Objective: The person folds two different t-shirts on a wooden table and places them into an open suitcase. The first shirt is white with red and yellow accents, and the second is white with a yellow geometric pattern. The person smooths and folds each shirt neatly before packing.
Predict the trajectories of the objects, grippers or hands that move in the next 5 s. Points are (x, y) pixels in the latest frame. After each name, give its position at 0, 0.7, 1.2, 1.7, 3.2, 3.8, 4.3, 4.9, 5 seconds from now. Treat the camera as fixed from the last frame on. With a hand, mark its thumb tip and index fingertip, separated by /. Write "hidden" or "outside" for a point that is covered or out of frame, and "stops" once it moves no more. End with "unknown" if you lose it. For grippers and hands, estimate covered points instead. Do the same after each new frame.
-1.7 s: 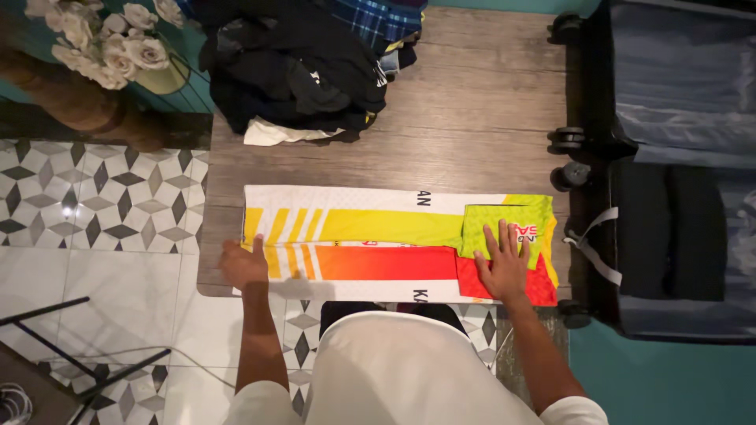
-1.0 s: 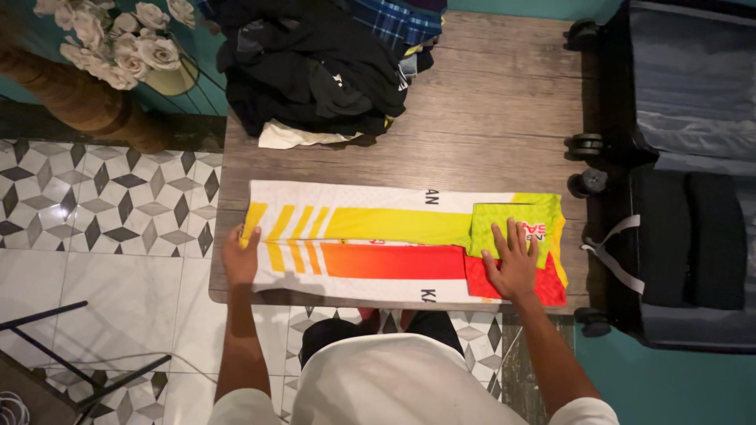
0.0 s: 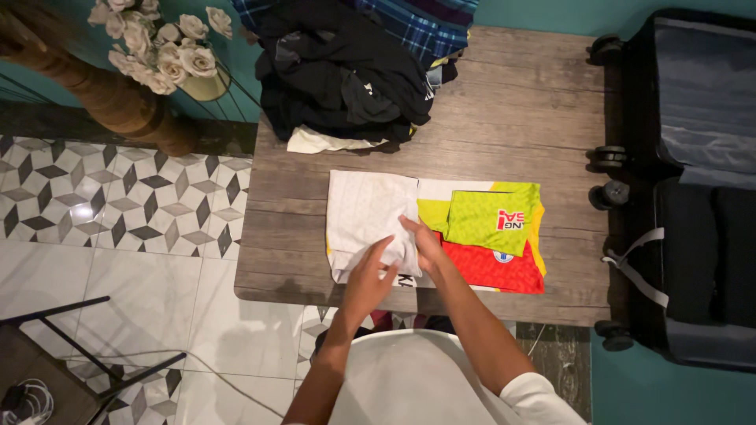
white t-shirt with red and yellow accents: (435, 233) (460, 236) (480, 231) (486, 226) (496, 225) (497, 225) (488, 228) (479, 227) (481, 227)
left hand: (397, 264)/(391, 236) (419, 289)/(414, 271) (425, 268)/(427, 258) (437, 265)/(439, 255) (470, 215)/(477, 187) (476, 227)/(477, 196) (464, 226)/(467, 194) (517, 195)/(513, 173) (530, 201)/(525, 174)
right hand: (403, 215)/(397, 213) (504, 228)/(499, 221) (542, 226)/(538, 217) (548, 229)/(564, 233) (536, 299)/(518, 280) (480, 232)/(470, 214) (517, 235)/(539, 216) (529, 290)/(531, 294) (525, 289)/(522, 290)

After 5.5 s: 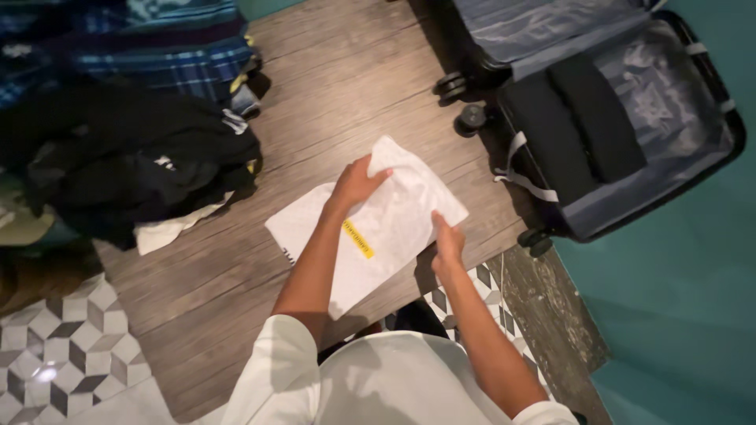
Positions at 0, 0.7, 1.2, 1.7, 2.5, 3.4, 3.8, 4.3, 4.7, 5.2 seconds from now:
white t-shirt with red and yellow accents: (369, 224) (343, 72) (359, 219) (363, 226) (363, 234) (365, 235) (360, 226) (358, 231) (361, 233) (364, 227)
left hand: (390, 171)/(378, 160) (269, 118)/(258, 97) (338, 265)/(336, 267) (322, 261)/(321, 264) (405, 278)/(381, 244) (346, 284)/(344, 269) (310, 240)/(309, 243) (311, 242)/(300, 249) (364, 223)/(348, 204) (336, 236)/(309, 225)
right hand: (434, 213)/(436, 212) (417, 61)/(408, 55) (420, 218)/(412, 221) (405, 202)/(410, 208) (396, 263)/(385, 226) (420, 238)/(410, 227) (391, 192)/(395, 184) (387, 187)/(398, 184) (366, 220)/(355, 200) (389, 204)/(391, 176)

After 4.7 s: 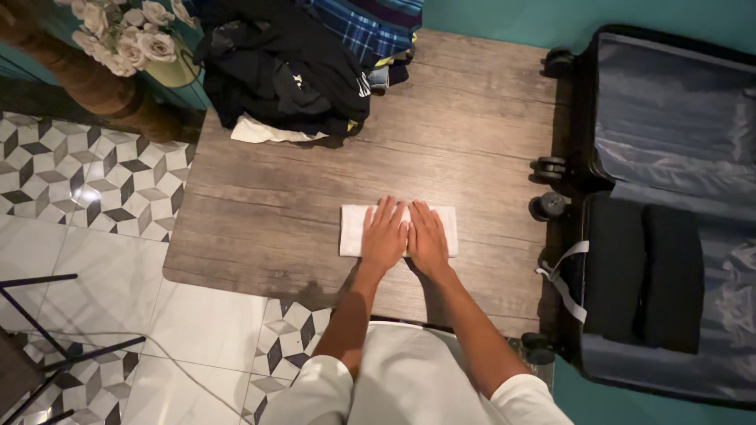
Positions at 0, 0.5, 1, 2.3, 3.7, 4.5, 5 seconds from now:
white t-shirt with red and yellow accents: (398, 231) (404, 228) (397, 223) (429, 278) (752, 396) outside (753, 289)
left hand: (406, 224)/(404, 201) (377, 219)/(363, 197) (387, 214)/(387, 203) (430, 256)/(439, 246) outside outside (754, 263)/(732, 246)
right hand: (409, 223)/(411, 202) (436, 223)/(453, 202) (425, 253)/(449, 236) (419, 309)/(445, 285) outside outside outside

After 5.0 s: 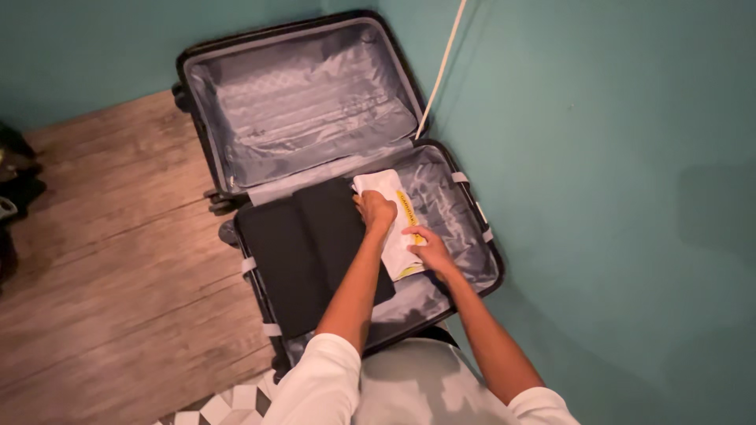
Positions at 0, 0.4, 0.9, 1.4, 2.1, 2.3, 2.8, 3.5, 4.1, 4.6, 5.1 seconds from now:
white t-shirt with red and yellow accents: (393, 224) (391, 223) (391, 222) (392, 221) (393, 225) (395, 224) (393, 224) (399, 221) (381, 246) stops
left hand: (387, 202)/(371, 196) (399, 197)/(372, 196) (422, 198)/(411, 178) (422, 193)/(408, 175) (424, 193)/(404, 169) (423, 186)/(399, 166) (421, 252)/(416, 239) (368, 287)/(364, 275) (223, 395)/(224, 378) outside outside
right hand: (409, 249)/(405, 233) (419, 245)/(422, 226) (416, 250)/(428, 220) (416, 265)/(417, 238) (414, 300)/(412, 276) (411, 295)/(405, 262) (394, 218)/(388, 195) (408, 238)/(404, 215) (279, 372)/(268, 354) outside outside

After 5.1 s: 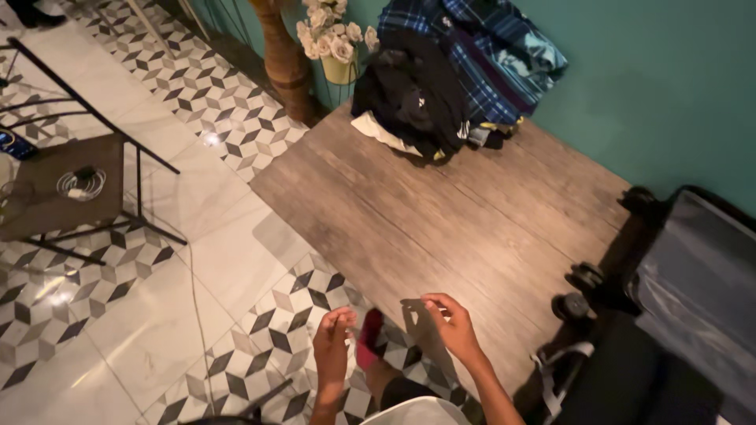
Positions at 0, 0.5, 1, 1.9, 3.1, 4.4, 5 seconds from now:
white t-shirt with yellow geometric pattern: hidden hidden (433, 160) (439, 83) (490, 122) (470, 148) (424, 161)
left hand: (341, 315)/(347, 308) (325, 223)/(330, 221) (332, 177)/(338, 177) (415, 66)/(431, 33) (427, 113)/(442, 84) (456, 127)/(468, 128) (414, 155)/(430, 138)
right hand: (429, 301)/(423, 297) (434, 180)/(432, 181) (438, 151)/(439, 147) (469, 73)/(469, 73) (665, 61)/(659, 55) (599, 114)/(594, 119) (436, 175)/(436, 167)

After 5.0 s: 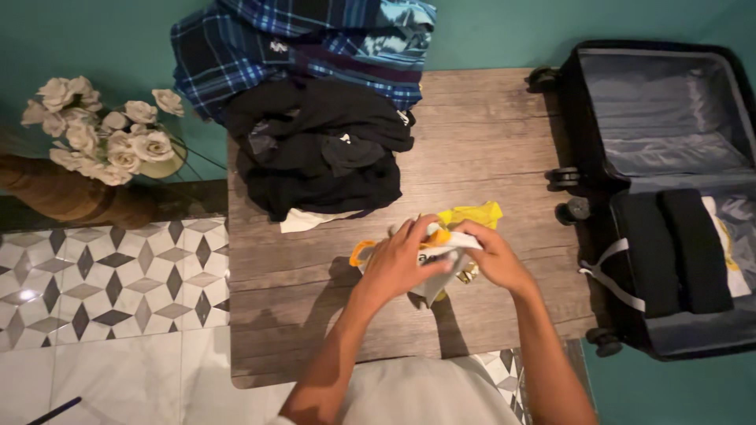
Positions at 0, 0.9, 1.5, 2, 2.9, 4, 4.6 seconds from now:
white t-shirt with yellow geometric pattern: (443, 250) (463, 259) outside (622, 251) (488, 264) (489, 273) (476, 269)
left hand: (440, 263)/(433, 224) (379, 248)/(378, 248) outside (514, 324)/(521, 333) (404, 357)/(398, 368) (443, 324)/(428, 303) (407, 364)/(389, 355)
right hand: (461, 250)/(451, 239) (590, 260)/(591, 255) (741, 260)/(733, 246) (583, 151)/(580, 147) (480, 262)/(478, 238) (575, 225)/(595, 197) (579, 321)/(591, 303)

